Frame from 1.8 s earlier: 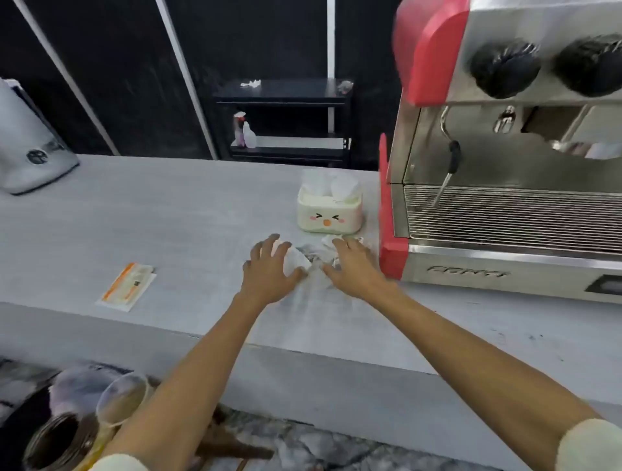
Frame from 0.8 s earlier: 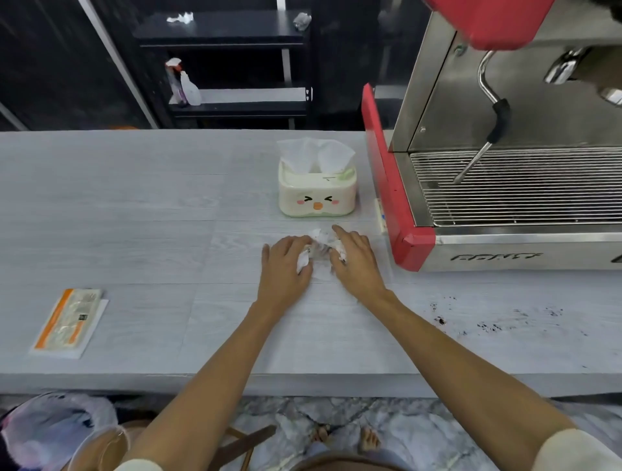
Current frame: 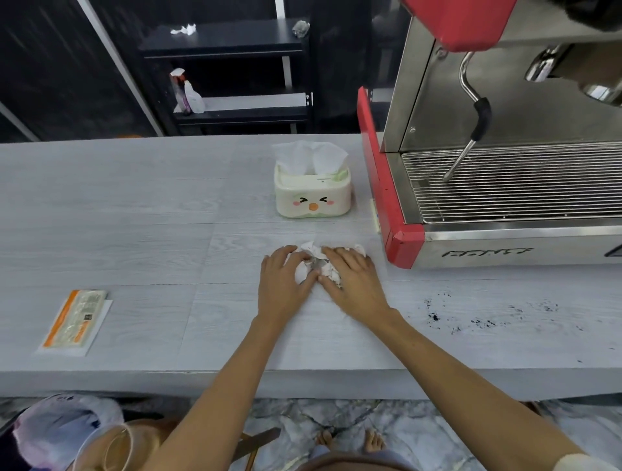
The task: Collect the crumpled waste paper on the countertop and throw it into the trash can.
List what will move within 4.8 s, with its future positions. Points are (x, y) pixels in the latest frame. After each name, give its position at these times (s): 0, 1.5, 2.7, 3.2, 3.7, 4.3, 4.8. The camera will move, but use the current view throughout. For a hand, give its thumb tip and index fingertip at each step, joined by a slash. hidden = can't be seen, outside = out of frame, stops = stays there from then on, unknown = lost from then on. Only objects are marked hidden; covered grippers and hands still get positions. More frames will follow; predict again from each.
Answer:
crumpled waste paper: (319, 263) (394, 327) outside outside outside outside outside
left hand: (317, 269)/(307, 259) (368, 323)/(362, 298) outside outside outside outside outside
right hand: (323, 275)/(327, 250) (415, 318)/(417, 297) outside outside outside outside outside

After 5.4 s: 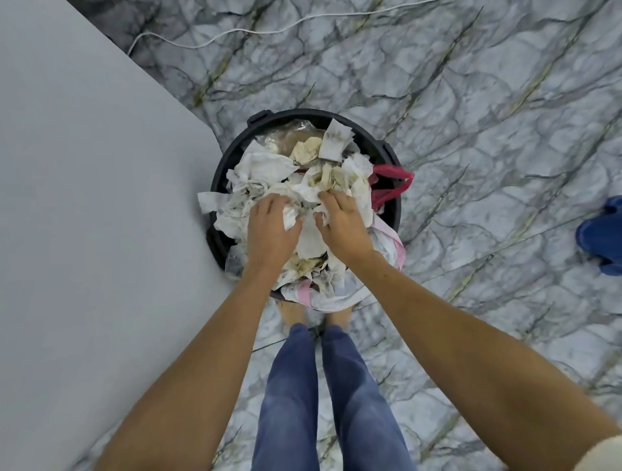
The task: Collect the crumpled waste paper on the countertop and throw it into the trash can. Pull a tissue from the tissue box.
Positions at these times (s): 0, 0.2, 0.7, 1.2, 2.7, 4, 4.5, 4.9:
crumpled waste paper: (307, 223) (301, 219) (295, 235) hidden hidden hidden hidden hidden
left hand: (300, 218)/(288, 203) (303, 221)/(281, 196) (282, 239)/(255, 202) (280, 314)/(235, 231) unknown
right hand: (322, 217)/(325, 199) (308, 220)/(321, 196) (315, 242)/(337, 197) (313, 316)/(361, 214) unknown

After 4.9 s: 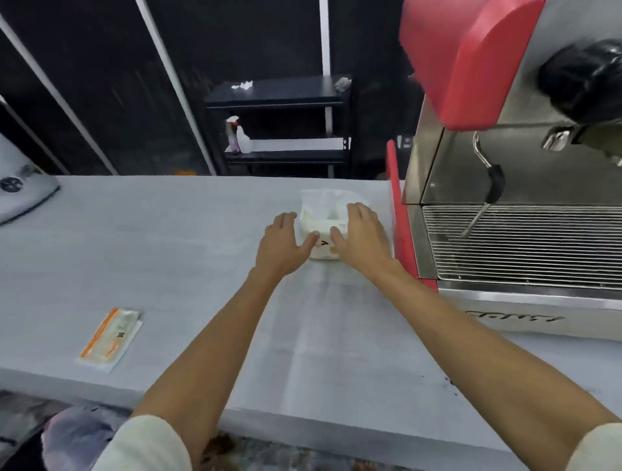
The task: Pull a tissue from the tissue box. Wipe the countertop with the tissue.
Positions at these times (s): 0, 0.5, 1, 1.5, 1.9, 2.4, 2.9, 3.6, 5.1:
white tissue sheet: (328, 204) (328, 204) (325, 204) (309, 218) (310, 266) (317, 285) (328, 284) (336, 295) (370, 372)
left hand: (316, 233)/(293, 215) (320, 228)/(296, 203) (322, 228)/(307, 210) (313, 239)/(290, 209) (304, 258)/(279, 207) (309, 276)/(314, 270) (318, 280)/(318, 268) (305, 288)/(319, 284) (345, 347)/(348, 329)
right hand: (335, 229)/(349, 212) (344, 209)/(364, 193) (351, 206)/(352, 203) (336, 217)/(334, 217) (331, 256)/(331, 254) (321, 280)/(341, 255) (340, 289)/(341, 282) (352, 299)/(352, 293) (387, 376)/(391, 349)

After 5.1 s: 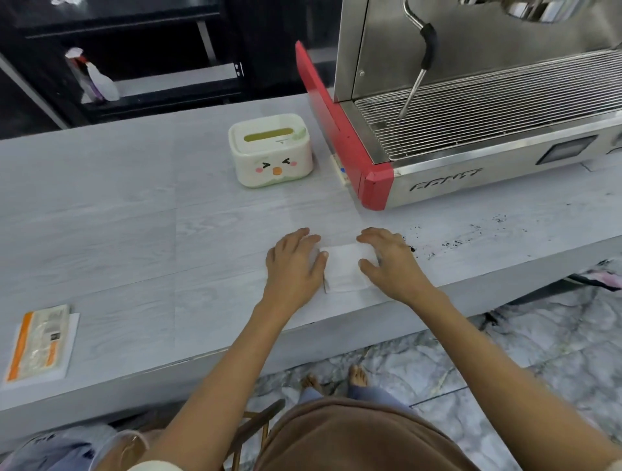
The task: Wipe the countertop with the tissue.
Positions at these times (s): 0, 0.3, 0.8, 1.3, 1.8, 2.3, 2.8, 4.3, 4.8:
white tissue sheet: (348, 267) (345, 261) (372, 257) (408, 247) (420, 225) (403, 255) (393, 255) (440, 233) (432, 229)
left hand: (322, 253)/(317, 238) (311, 257)/(298, 238) (327, 255)/(308, 232) (362, 250)/(343, 226) (372, 247)/(355, 226) (369, 239)/(357, 224) (370, 240)/(356, 225) (399, 241)/(381, 221) (397, 240)/(381, 221)
right hand: (363, 264)/(360, 241) (332, 280)/(329, 259) (358, 270)/(357, 248) (394, 257)/(391, 237) (435, 235)/(426, 223) (393, 265)/(395, 249) (396, 266)/(393, 243) (422, 245)/(415, 227) (431, 241)/(428, 232)

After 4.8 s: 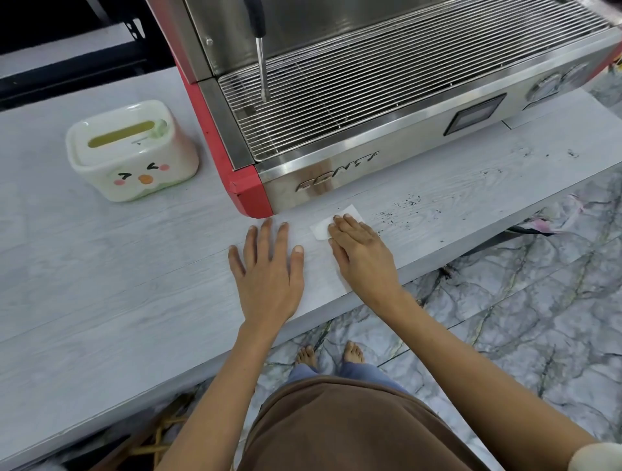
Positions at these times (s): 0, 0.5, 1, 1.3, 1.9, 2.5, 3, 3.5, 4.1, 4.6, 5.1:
white tissue sheet: (337, 225) (312, 236) (353, 219) (363, 219) (383, 225) (371, 215) (331, 230) (355, 221) (375, 219) (352, 240) (401, 212)
left hand: (294, 248)/(280, 224) (288, 246)/(281, 223) (300, 252)/(281, 226) (315, 247)/(300, 223) (312, 246)/(298, 223) (313, 246)/(299, 223) (310, 244)/(299, 222) (313, 245)/(299, 223) (319, 245)/(302, 222) stops
right hand: (336, 240)/(335, 228) (307, 254)/(306, 235) (353, 235)/(350, 217) (367, 235)/(360, 216) (363, 245)/(358, 224) (374, 225)/(372, 223) (326, 243)/(324, 225) (352, 237)/(353, 217) (384, 233)/(378, 218) (351, 254)/(347, 234) (410, 226)/(400, 212)

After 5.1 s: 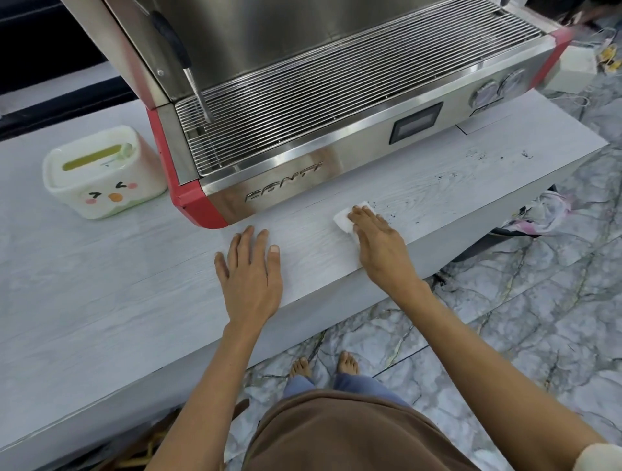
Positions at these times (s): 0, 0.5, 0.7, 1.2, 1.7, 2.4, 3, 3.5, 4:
white tissue sheet: (353, 218) (318, 241) (324, 234) (354, 216) (366, 212) (331, 227) (380, 204) (395, 194) (360, 235)
left hand: (270, 248)/(261, 230) (277, 237)/(267, 220) (280, 238)/(268, 220) (293, 244)/(281, 223) (321, 237)/(312, 215) (312, 231)/(309, 212) (325, 228)/(316, 211) (339, 227)/(328, 209) (336, 224)/(322, 206)
right hand: (362, 232)/(353, 218) (310, 260)/(307, 239) (320, 255)/(317, 231) (351, 234)/(348, 214) (370, 220)/(360, 209) (328, 243)/(329, 225) (382, 217)/(380, 202) (406, 200)/(395, 191) (357, 247)/(352, 229)

